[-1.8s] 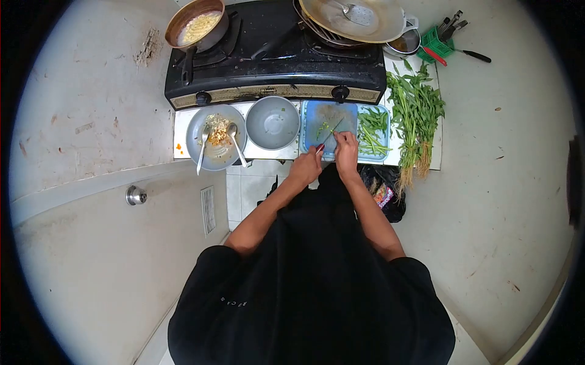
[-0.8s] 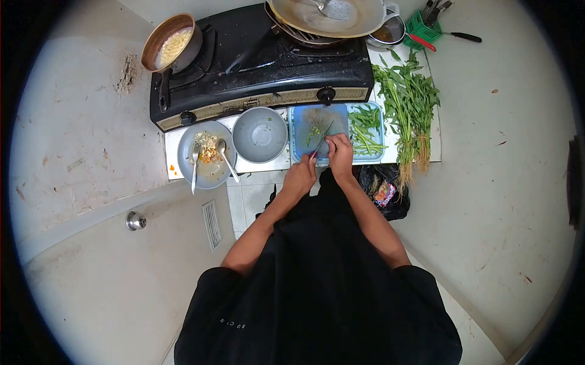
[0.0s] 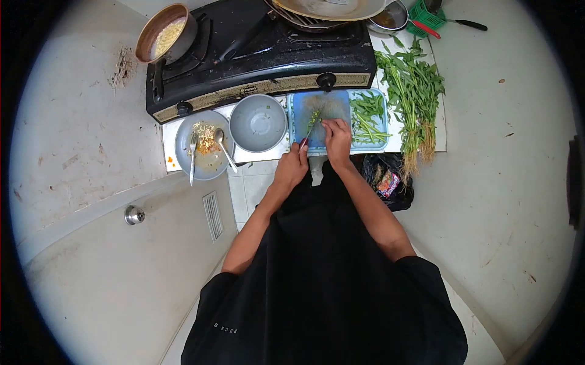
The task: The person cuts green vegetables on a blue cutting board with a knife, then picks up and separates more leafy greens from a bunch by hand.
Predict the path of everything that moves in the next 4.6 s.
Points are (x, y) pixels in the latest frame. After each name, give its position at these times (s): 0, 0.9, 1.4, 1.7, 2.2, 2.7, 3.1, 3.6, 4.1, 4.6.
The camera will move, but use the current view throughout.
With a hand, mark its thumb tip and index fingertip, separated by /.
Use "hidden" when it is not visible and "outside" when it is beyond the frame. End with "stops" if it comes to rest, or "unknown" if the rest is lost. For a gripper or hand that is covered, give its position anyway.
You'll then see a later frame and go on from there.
red-handled knife: (307, 135) (316, 130) (311, 134) (313, 136) (312, 137) (315, 138) (321, 126) (315, 132) stops
left hand: (305, 145)/(299, 147) (311, 141)/(303, 142) (306, 147)/(299, 148) (308, 148)/(300, 149) (306, 150)/(299, 151) (311, 147)/(304, 148) (315, 139)/(308, 139) (310, 143)/(304, 144) stops

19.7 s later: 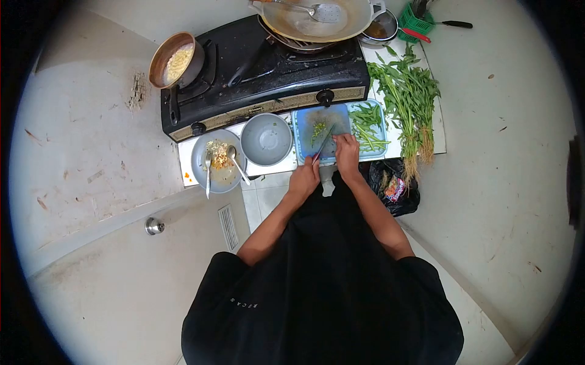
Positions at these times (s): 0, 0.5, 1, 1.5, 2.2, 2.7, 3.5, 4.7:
left hand: (318, 160)/(310, 160) (320, 156)/(313, 157) (324, 153)/(318, 151) (319, 159)/(313, 159) (322, 160)/(315, 161) (326, 153)/(320, 153) (323, 158)/(316, 160) (322, 164)/(315, 164)
right hand: (338, 144)/(334, 135) (337, 137)/(335, 135) (338, 138)/(334, 134) (337, 141)/(334, 135) (340, 139)/(336, 134) (340, 139)/(336, 134) (341, 138)/(344, 127) (342, 138)/(344, 131)

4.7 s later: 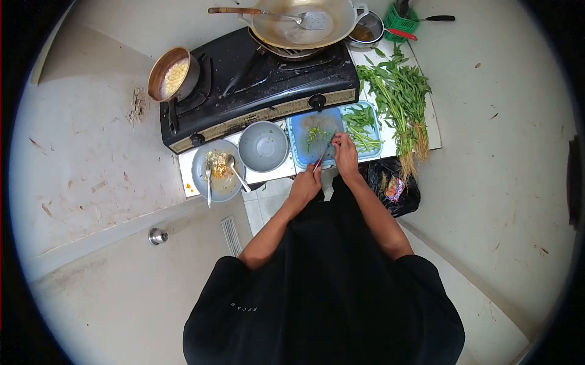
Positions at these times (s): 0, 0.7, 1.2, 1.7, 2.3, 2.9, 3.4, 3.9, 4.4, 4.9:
red-handled knife: (323, 156) (322, 155) (311, 149) stops
leafy green vegetable stem: hidden hidden (363, 140) (363, 140) (362, 143) (363, 143) (362, 143) (345, 135) (330, 140) (325, 137)
left hand: (319, 167)/(312, 168) (317, 164)/(312, 165) (309, 158)/(305, 160) (307, 159)/(304, 161) (309, 158)/(305, 161) (308, 159)/(305, 161) (307, 160)/(304, 163) (308, 160)/(304, 163) (302, 161)/(299, 165) (307, 162)/(303, 164)
right hand: (336, 141)/(338, 134) (346, 137)/(345, 130) (374, 146)/(372, 139) (370, 151)/(367, 145) (367, 150)/(365, 151) (368, 147)/(366, 142) (364, 152)/(364, 141) (347, 141)/(347, 136) (335, 146)/(337, 137) (330, 139)/(329, 135)

